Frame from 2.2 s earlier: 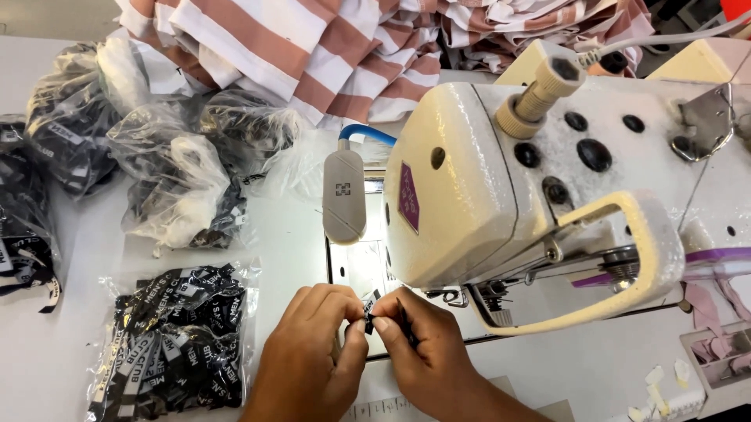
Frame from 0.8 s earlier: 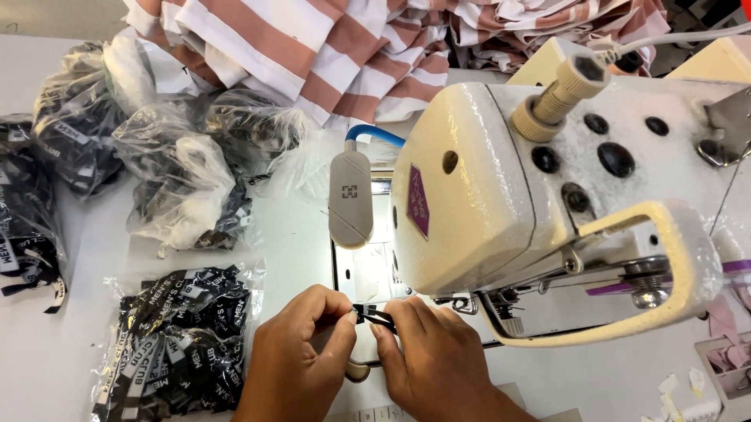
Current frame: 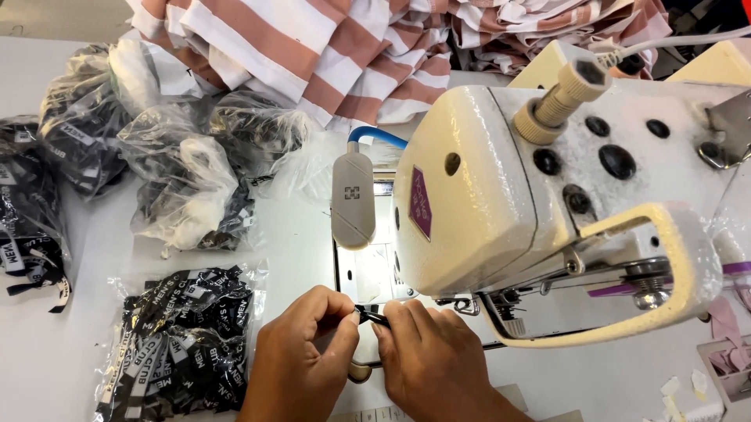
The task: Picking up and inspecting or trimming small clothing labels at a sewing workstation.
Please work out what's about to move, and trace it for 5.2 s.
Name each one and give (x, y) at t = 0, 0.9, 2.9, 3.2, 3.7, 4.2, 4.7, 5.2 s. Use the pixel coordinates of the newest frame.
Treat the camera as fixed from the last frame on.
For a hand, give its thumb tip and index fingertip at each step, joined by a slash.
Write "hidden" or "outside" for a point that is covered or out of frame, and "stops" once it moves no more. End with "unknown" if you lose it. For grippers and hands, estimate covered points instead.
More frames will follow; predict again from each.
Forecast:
black and white clothing label: (364, 312) (364, 314) hidden (381, 354) (381, 347) (390, 337) (378, 347) (375, 327)
black thread snips: (378, 319) (377, 320) hidden (414, 335) (420, 339) (430, 334) (424, 343) (407, 342)
left hand: (350, 320)/(347, 333) (348, 328)/(348, 336) (337, 346)/(350, 306) (371, 359)/(386, 348) (366, 337)/(369, 338) (390, 363)/(385, 337) (367, 337)/(376, 340) (364, 330)/(368, 338)
right hand: (381, 325)/(390, 324) (381, 326)/(393, 319) (386, 353)/(387, 347) (386, 348)/(399, 360) (383, 348)/(391, 359) (393, 341)/(405, 351) (385, 344)/(395, 360) (391, 352)/(395, 329)

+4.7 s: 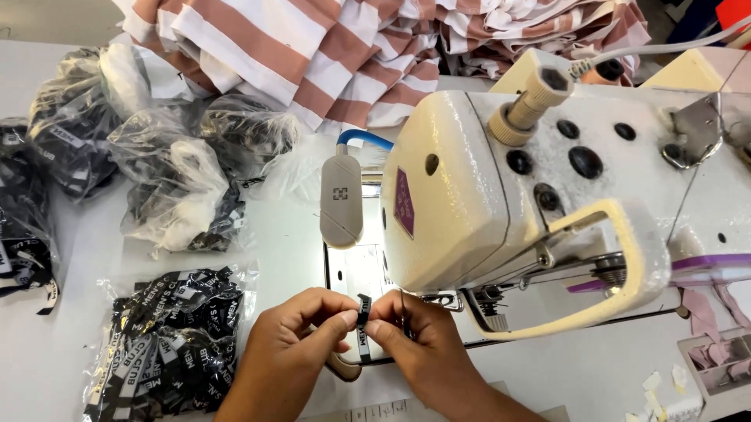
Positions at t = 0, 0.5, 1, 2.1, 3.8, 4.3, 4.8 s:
black and white clothing label: (363, 326) (360, 307) (358, 301) (362, 304) (382, 320) (372, 323) (363, 325)
black thread snips: (406, 321) (390, 320) (376, 314) (385, 318) (414, 306) stops
left hand: (353, 317)/(361, 319) (350, 311)/(354, 318) (353, 311)/(358, 322) (357, 314)/(360, 325) (368, 337)/(375, 330) unknown
right hand: (370, 323)/(379, 337) (375, 329)/(379, 309) (377, 324)/(372, 308) (380, 324)/(376, 320) (384, 317)/(390, 322) outside (372, 308)/(375, 310)

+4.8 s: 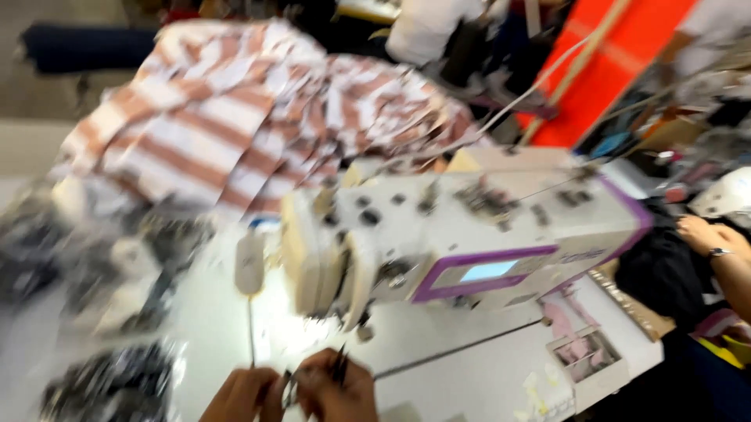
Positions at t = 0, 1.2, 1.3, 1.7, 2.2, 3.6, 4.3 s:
black and white clothing label: (289, 387) (302, 366) (301, 365) (289, 356) stops
black thread snips: (339, 367) (348, 368) (347, 366) (331, 384) (354, 360) (312, 389) (312, 392)
left hand: (277, 378)/(280, 390) (295, 368)/(302, 366) (294, 366)/(293, 373) (280, 363)/(281, 367) (284, 365)/(284, 376) (275, 360)/(278, 370) (274, 363)/(275, 371)
right hand: (300, 373)/(303, 374) (315, 364)/(311, 364) (314, 364)/(310, 366) (307, 369)/(300, 357) (329, 350)/(324, 361) (300, 365)/(291, 397) (300, 369)/(290, 399)

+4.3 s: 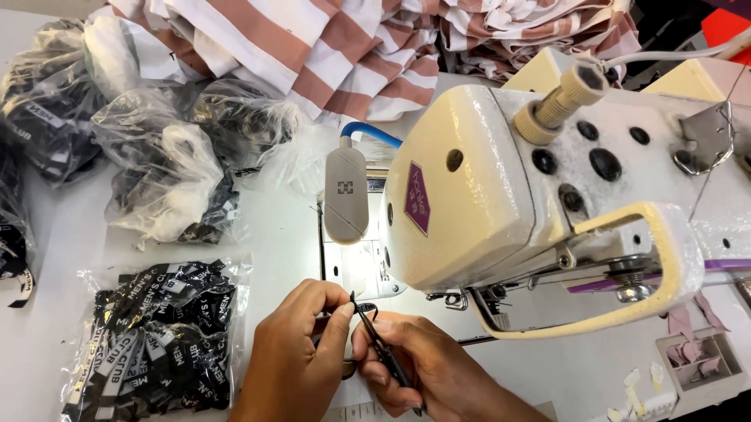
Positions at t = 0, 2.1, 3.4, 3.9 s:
black and white clothing label: (365, 307) (353, 269) (369, 296) (369, 299)
left hand: (343, 310)/(344, 318) (344, 270)/(341, 281) (348, 298)/(348, 318) (352, 302)/(351, 323)

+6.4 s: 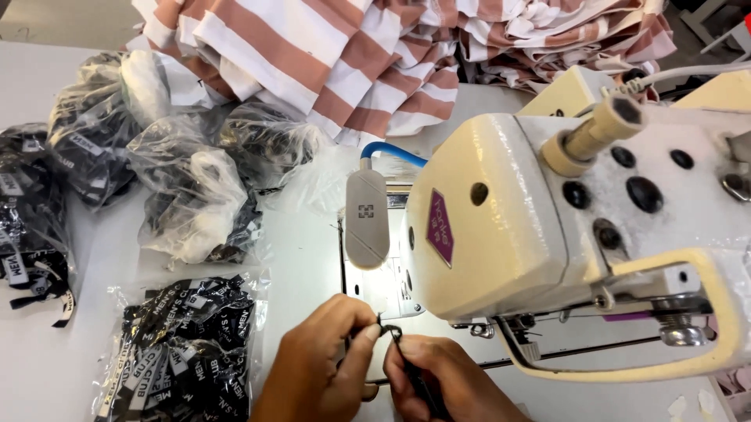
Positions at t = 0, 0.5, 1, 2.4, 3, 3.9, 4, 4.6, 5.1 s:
black and white clothing label: (390, 329) (385, 327) (381, 324) (381, 318) (380, 312) (378, 312) (378, 315) (383, 332) (387, 337)
black thread snips: (417, 377) (415, 333) hidden (390, 330) (383, 327) (382, 328) (384, 329) (418, 346) (421, 346)
left hand: (370, 330)/(369, 340) (377, 329)/(366, 340) (373, 336)/(370, 334) (366, 320)/(365, 339) (365, 324)/(367, 337) (364, 322)/(364, 342) (363, 321)/(365, 341) (375, 341)/(375, 339) (377, 348)/(377, 350)
right hand: (401, 342)/(401, 379) (389, 328)/(397, 343) (387, 331)/(391, 343) (388, 333)/(406, 354) (386, 332)/(398, 350) (385, 335)/(396, 346) (386, 336)/(399, 346) (393, 340)/(395, 354) (396, 341)/(399, 359)

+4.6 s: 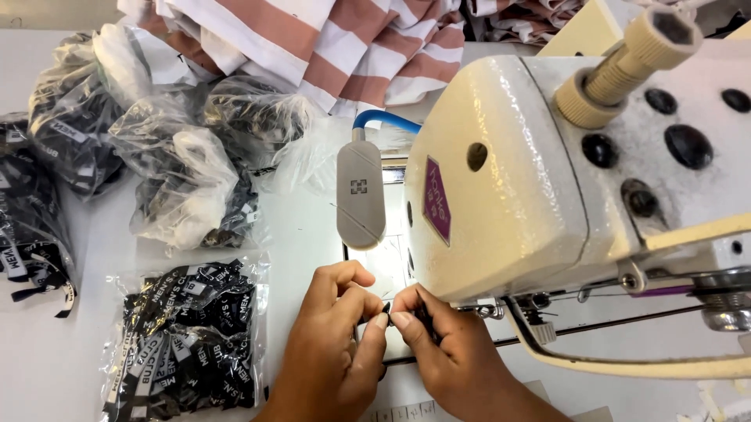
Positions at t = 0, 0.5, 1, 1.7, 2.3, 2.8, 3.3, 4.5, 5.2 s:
black and white clothing label: (387, 309) (391, 314) (385, 297) (399, 309) (398, 307) (397, 307) (399, 313) (390, 324) (394, 339)
black thread snips: (425, 322) (427, 322) (432, 401) (413, 354) (412, 353) (414, 357) (445, 320) stops
left hand: (377, 319)/(378, 317) (381, 326)/(380, 328) (360, 306)/(361, 312) (375, 322)/(379, 322) (376, 320)/(377, 323) (377, 321)/(378, 327) (375, 323)/(377, 328) (378, 315)/(382, 324) (376, 333)/(392, 330)
right hand: (398, 317)/(401, 331) (400, 319)/(405, 336) (412, 359)/(397, 393) (402, 321)/(396, 367) (396, 321)/(395, 366) (399, 316)/(398, 364) (411, 319)/(390, 312) (404, 320)/(400, 328) (413, 330)/(394, 328)

